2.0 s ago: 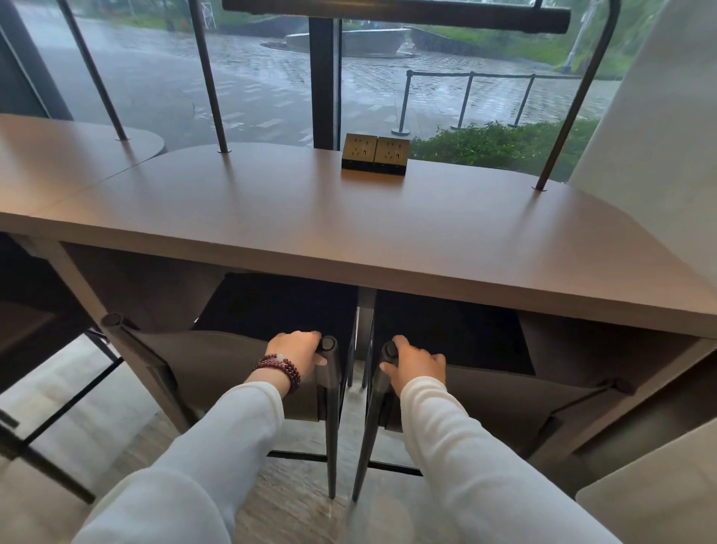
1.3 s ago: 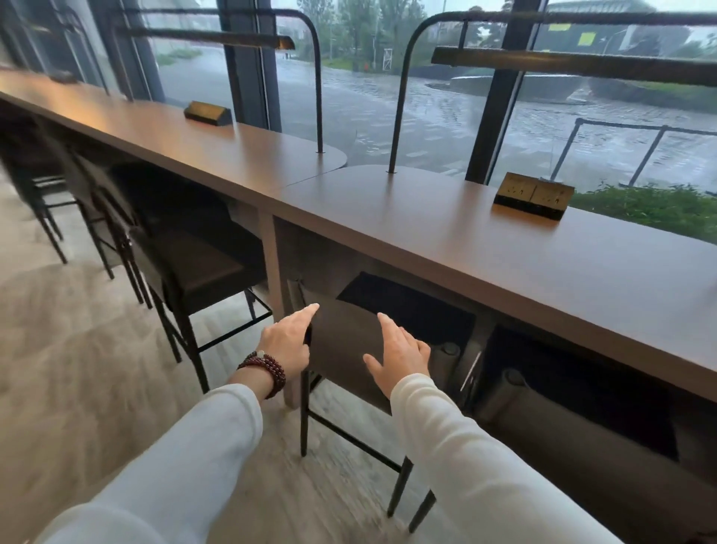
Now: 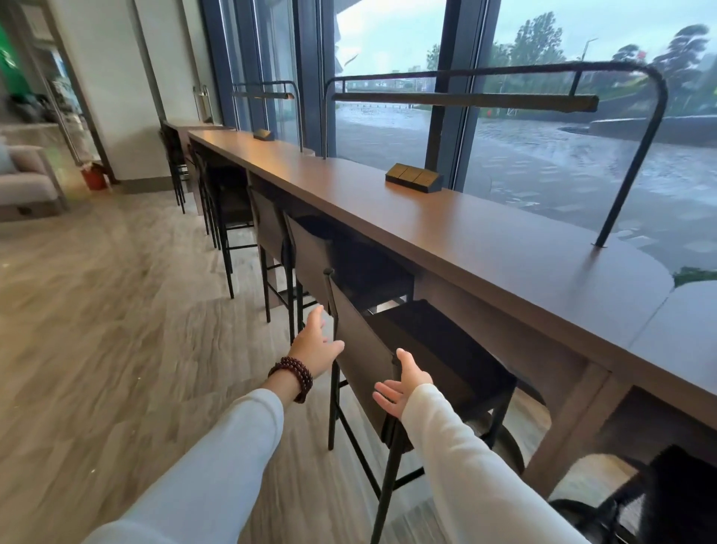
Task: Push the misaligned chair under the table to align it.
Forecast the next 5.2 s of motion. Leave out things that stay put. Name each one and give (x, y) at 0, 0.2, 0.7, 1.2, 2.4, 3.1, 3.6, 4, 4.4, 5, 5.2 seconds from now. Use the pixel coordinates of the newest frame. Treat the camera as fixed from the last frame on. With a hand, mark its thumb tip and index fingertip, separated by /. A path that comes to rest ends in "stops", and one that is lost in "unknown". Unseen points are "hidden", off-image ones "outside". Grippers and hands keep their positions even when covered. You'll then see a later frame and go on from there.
bar chair with black seat: (403, 353) (403, 353) (403, 353) (389, 365) (416, 332) (394, 301) (379, 290) (379, 290) (379, 290) (404, 315) (408, 320)
left hand: (340, 341)/(321, 303) (337, 314)/(322, 285) (338, 295)/(334, 288) (349, 288)/(342, 295) (378, 277)/(374, 285) (321, 243)/(336, 233) (317, 242)/(324, 246) (325, 246)/(332, 247) (326, 250)/(333, 253) (342, 255)/(347, 258) (339, 257)/(345, 261)
right hand: (393, 349)/(397, 370) (375, 325)/(376, 349) (373, 321)/(372, 334) (375, 342)/(383, 341) (426, 313)/(429, 328) (351, 258)/(361, 246) (320, 258)/(329, 241) (332, 258)/(338, 244) (339, 261)/(346, 245) (364, 276)/(370, 267) (362, 275)/(367, 267)

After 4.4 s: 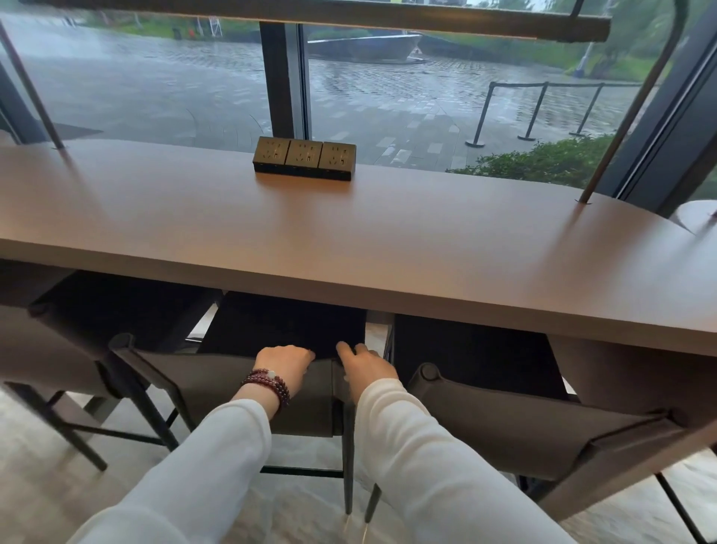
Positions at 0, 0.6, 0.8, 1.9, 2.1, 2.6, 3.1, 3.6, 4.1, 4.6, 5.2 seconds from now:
bar chair with black seat: (504, 409) (514, 404) (510, 403) (434, 368) stops
bar chair with black seat: (258, 376) (258, 374) (263, 375) (280, 370) (280, 370) (280, 370) (280, 370) (280, 370) (264, 369) (254, 369) (219, 364)
bar chair with black seat: (73, 342) (73, 342) (73, 342) (73, 342) (73, 342) (73, 342) (69, 336) (88, 344) (93, 344) (86, 344) (100, 348)
left hand: (296, 365)/(306, 360) (353, 366)/(356, 361) (350, 371)/(356, 369) (77, 399)/(86, 348) outside outside outside outside (2, 325)/(29, 316) (64, 336)/(86, 323) (65, 337)/(83, 325)
right hand: (359, 381)/(341, 340) (435, 389)/(423, 362) (434, 388)/(422, 366) (131, 400)/(131, 351) (41, 402)/(44, 345) outside (38, 335)/(48, 305) (42, 341)/(58, 323) (83, 347)/(106, 308) (131, 368)/(147, 332) (126, 361)/(137, 326)

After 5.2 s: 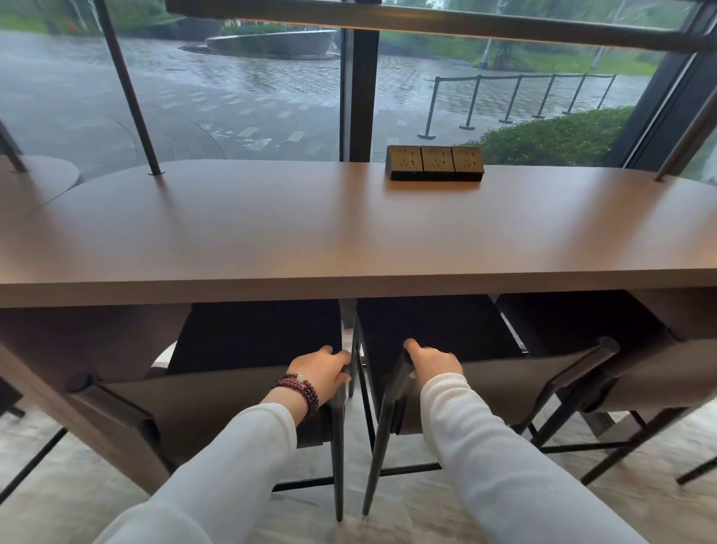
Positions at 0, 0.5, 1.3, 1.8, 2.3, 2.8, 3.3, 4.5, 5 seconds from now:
bar chair with black seat: (470, 365) (463, 366) (323, 349) hidden hidden hidden hidden hidden hidden
bar chair with black seat: (235, 387) (233, 386) (248, 362) stops
left hand: (349, 368)/(346, 354) (332, 368)/(326, 327) outside unknown
right hand: (425, 377)/(409, 343) (367, 360)/(359, 317) outside outside outside outside outside outside outside

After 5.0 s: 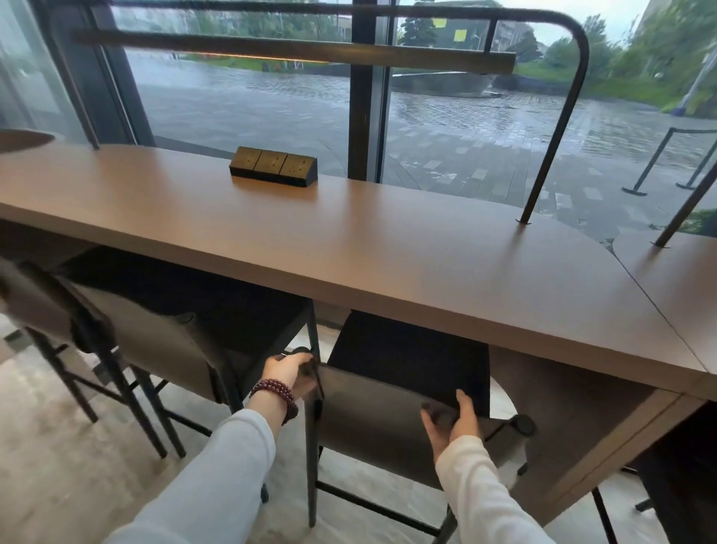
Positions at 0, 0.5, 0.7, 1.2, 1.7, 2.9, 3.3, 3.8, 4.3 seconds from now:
bar chair with black seat: (179, 337) (179, 337) (179, 337) (179, 337) (179, 337) (182, 333) (200, 338) (190, 335) (170, 329)
left hand: (313, 359)/(297, 356) (157, 355)/(165, 354) (76, 360)/(92, 358) outside/(12, 340) (51, 286)/(56, 290) (103, 304)/(112, 299) (128, 310)/(139, 305) (123, 311)/(108, 299) (110, 298)/(101, 295)
right hand: (456, 388)/(455, 402) (276, 363)/(282, 387) (202, 350)/(219, 375) (106, 324)/(139, 342) (130, 304)/(151, 324) (167, 331)/(198, 329) (200, 335)/(217, 330) (199, 334)/(216, 330) (190, 318)/(212, 334)

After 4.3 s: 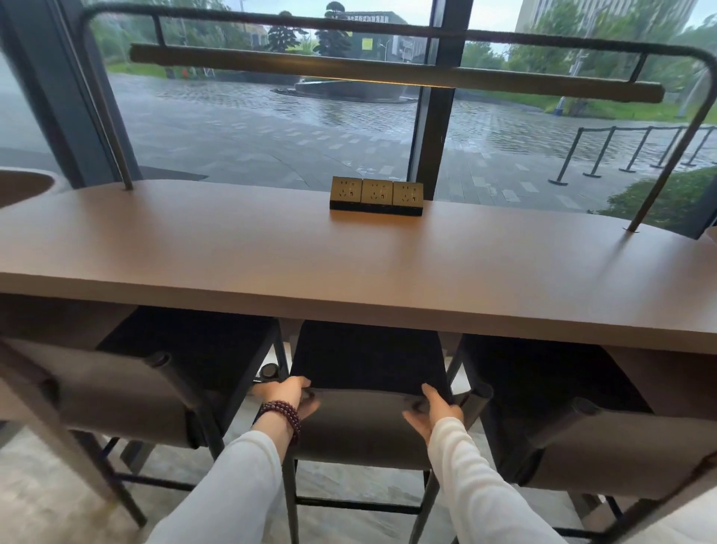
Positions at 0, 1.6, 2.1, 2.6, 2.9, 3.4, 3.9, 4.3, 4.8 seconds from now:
bar chair with black seat: (364, 402) (270, 391) (270, 391) (270, 391) (270, 391) (270, 391) hidden hidden hidden
bar chair with black seat: (140, 381) (128, 372) (124, 380) (146, 378) (147, 379) (128, 367) (128, 367) hidden hidden
left hand: (305, 381)/(278, 378) (45, 332)/(22, 342) (59, 349)/(15, 342) (75, 345)/(49, 341) (59, 344)/(49, 347) outside outside unknown
right hand: (417, 387)/(427, 398) (131, 345)/(147, 359) (133, 330)/(152, 355) unknown

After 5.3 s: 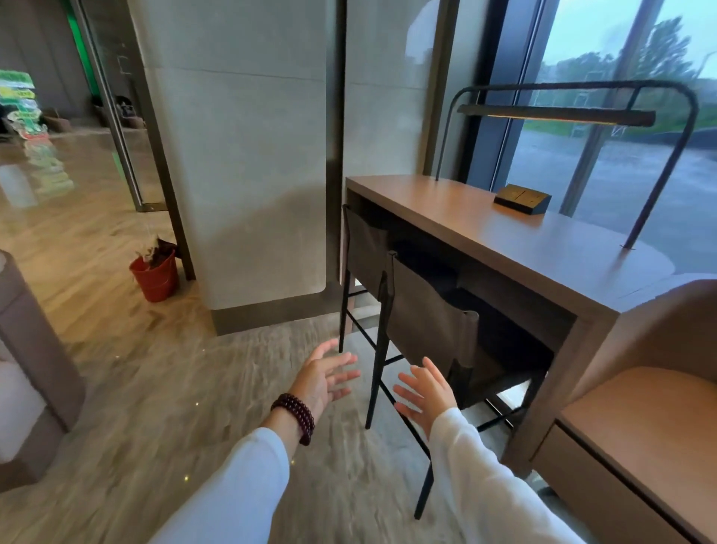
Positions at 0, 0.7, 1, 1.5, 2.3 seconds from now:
left hand: (351, 354)/(341, 339) (377, 265)/(370, 264) (398, 256)/(384, 259) (406, 265)/(391, 268) (420, 265)/(414, 260)
right hand: (410, 368)/(419, 360) (424, 294)/(436, 309) (450, 297)/(450, 315) (449, 314)/(454, 321) (471, 303)/(473, 304)

